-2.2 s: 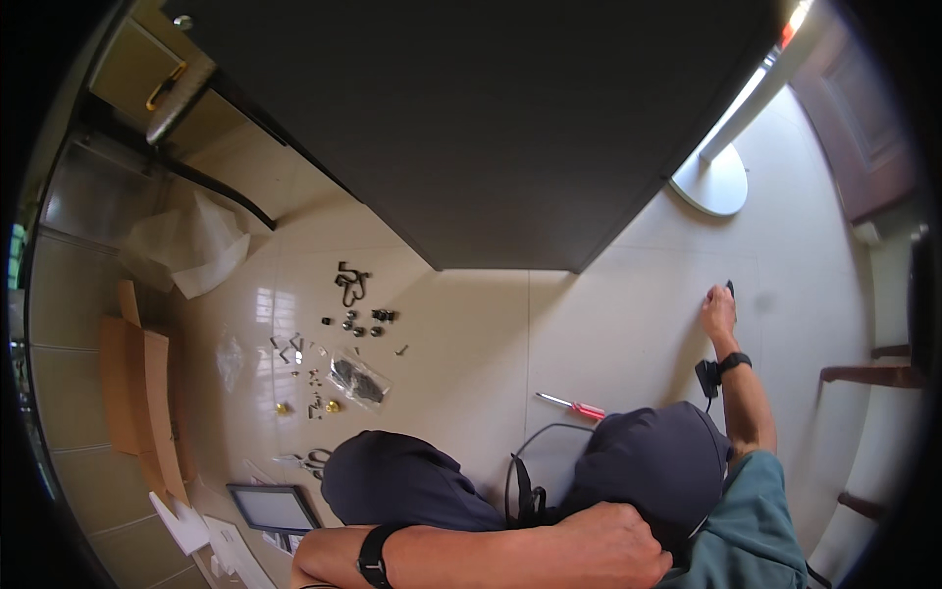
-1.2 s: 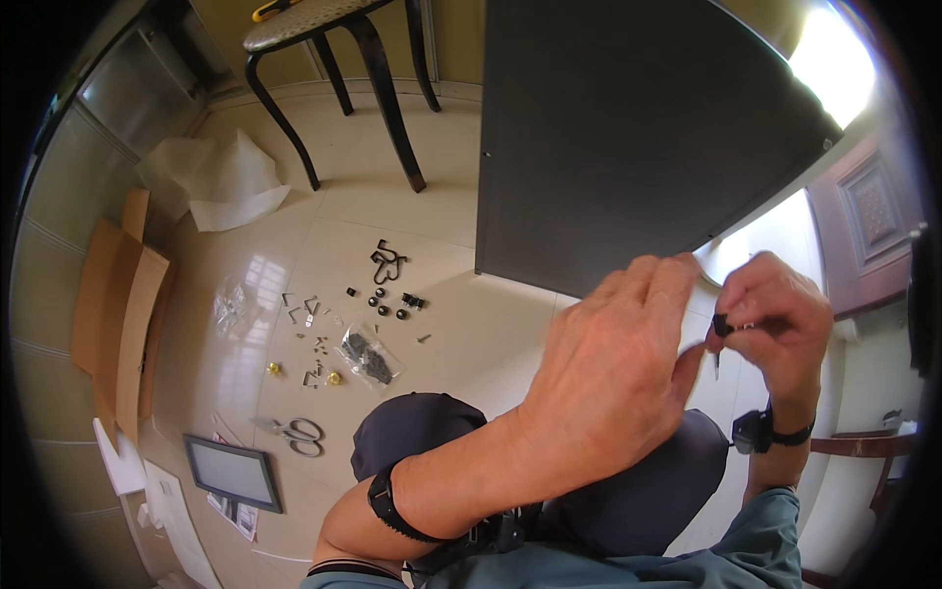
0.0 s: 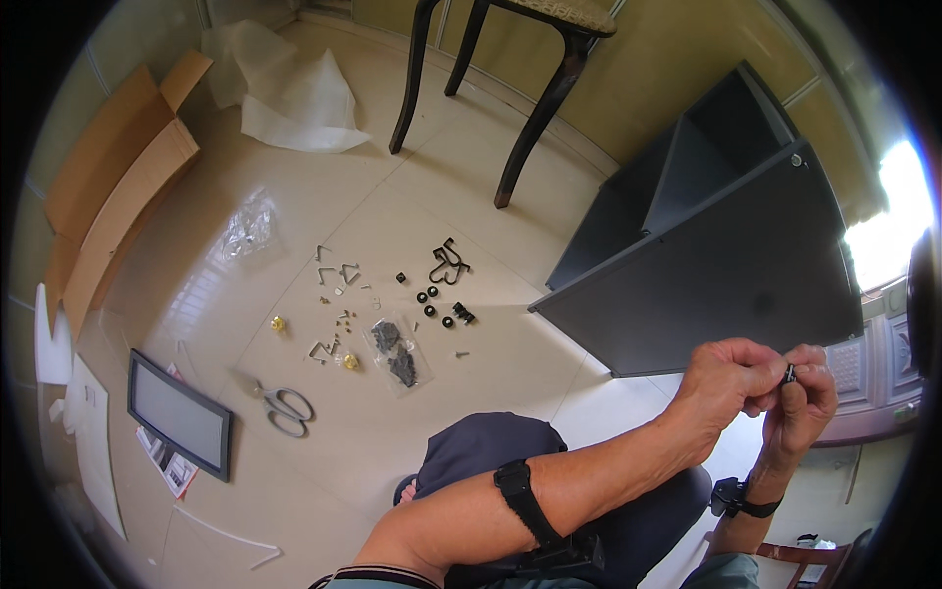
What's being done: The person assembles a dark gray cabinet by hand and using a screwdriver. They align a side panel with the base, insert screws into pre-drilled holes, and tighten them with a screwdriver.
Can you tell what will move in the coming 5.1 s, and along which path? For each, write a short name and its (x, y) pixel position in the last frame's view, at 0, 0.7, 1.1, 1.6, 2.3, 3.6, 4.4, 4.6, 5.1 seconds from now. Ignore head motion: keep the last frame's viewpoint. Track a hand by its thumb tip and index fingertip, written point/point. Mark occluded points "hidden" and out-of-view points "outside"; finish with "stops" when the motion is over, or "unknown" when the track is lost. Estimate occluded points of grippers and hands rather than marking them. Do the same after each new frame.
small black plastic foot: (789, 375) (767, 362) (769, 367) hidden hidden (439, 304) (438, 345) stops
silver screw: (790, 371) hidden hidden hidden (761, 374) (735, 444) (733, 444) (739, 447) (742, 457)
left hand: (778, 361)/(778, 368) (760, 336)/(758, 358) (772, 339)/(764, 363) (751, 356)/(749, 361) (738, 312)/(738, 307) (412, 295)/(413, 286) (427, 345)/(423, 338) stops
right hand: (786, 397)/(795, 374) (775, 370)/(778, 357) (773, 370)/(774, 367) (749, 381)/(757, 376) (767, 384)/(775, 376) (744, 448)/(748, 441) (744, 448)/(746, 438) (749, 451)/(752, 439) (749, 458)/(756, 447)

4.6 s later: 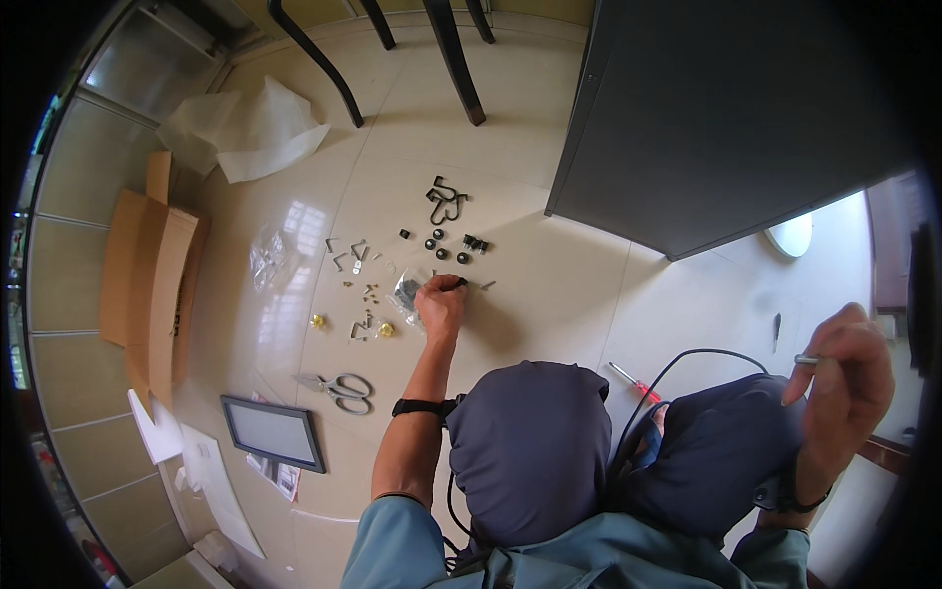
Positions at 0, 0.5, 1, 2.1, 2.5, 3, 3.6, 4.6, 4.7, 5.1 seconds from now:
silver screw: (807, 359) (811, 376) (803, 365) (795, 361) (795, 363) (803, 375) (860, 270) (662, 297) (665, 294) (747, 247)
left hand: (460, 286)/(455, 279) (462, 286)/(458, 282) (461, 283)/(455, 277) (465, 280)/(460, 274) (466, 278)/(462, 274) (463, 278)/(459, 273) (420, 255)/(421, 247) (792, 162)/(777, 139) (812, 171)/(797, 148) (772, 226)/(766, 214)
right hand: (821, 365)/(824, 346) (823, 377)/(830, 359) (807, 387)/(824, 370) (807, 380)/(814, 360) (802, 381)/(815, 360) (807, 394)/(822, 374) (870, 282)/(867, 269) (665, 301)/(659, 299) (669, 299)/(662, 299) (743, 261)/(742, 261)

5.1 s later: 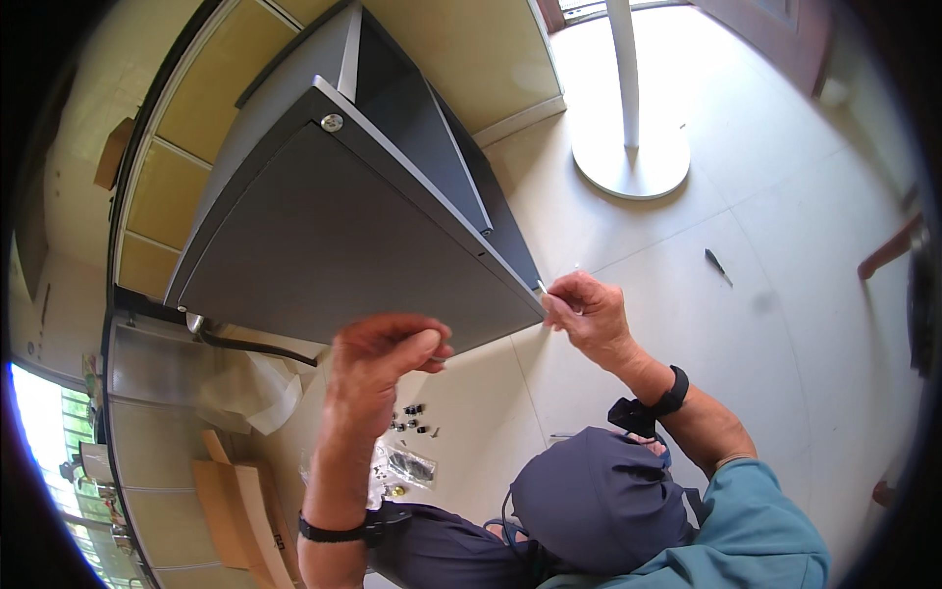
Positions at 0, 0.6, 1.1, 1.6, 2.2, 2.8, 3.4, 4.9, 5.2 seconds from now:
silver screw: (542, 287) (490, 264) (488, 263) (485, 259) (483, 261) hidden hidden hidden (474, 316)
left hand: (425, 335)/(431, 320) (464, 296)/(475, 295) (458, 290)/(470, 291) (461, 288)/(471, 289) (465, 269)/(482, 280) (457, 263)/(476, 279) (463, 270)/(472, 280) (471, 299)/(471, 302) (450, 312)/(478, 329)
right hand: (546, 303)/(548, 301) (497, 279)/(504, 276) (494, 276)/(500, 276) (488, 271)/(496, 268) (487, 267)/(500, 264) (482, 268)/(493, 268) (481, 280)/(506, 265) (456, 214)/(464, 246) (457, 214)/(468, 245)

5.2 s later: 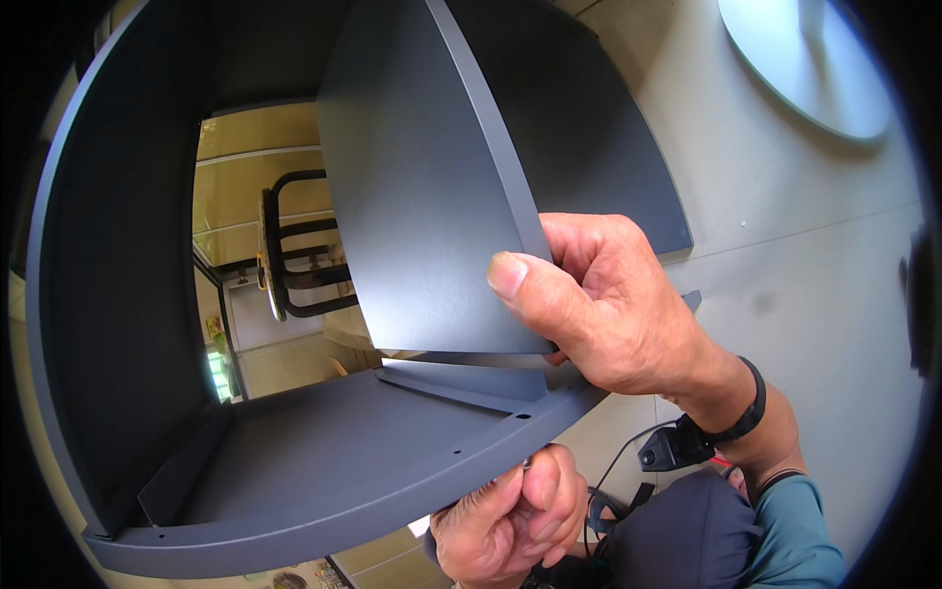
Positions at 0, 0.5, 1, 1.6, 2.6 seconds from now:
silver screw: (527, 464) (530, 467) (535, 463) (525, 364) hidden
dark gray shelf panel: (427, 191) (422, 188) (431, 187) (330, 230) hidden
left hand: (485, 463)/(525, 493) (498, 466)/(526, 517) (489, 462)/(554, 481) (521, 385)/(584, 386) (592, 355)/(646, 348)
right hand: (495, 269)/(531, 322) (498, 268)/(536, 322) (497, 275)/(535, 328) (490, 192)/(522, 251) (554, 173)/(566, 217)

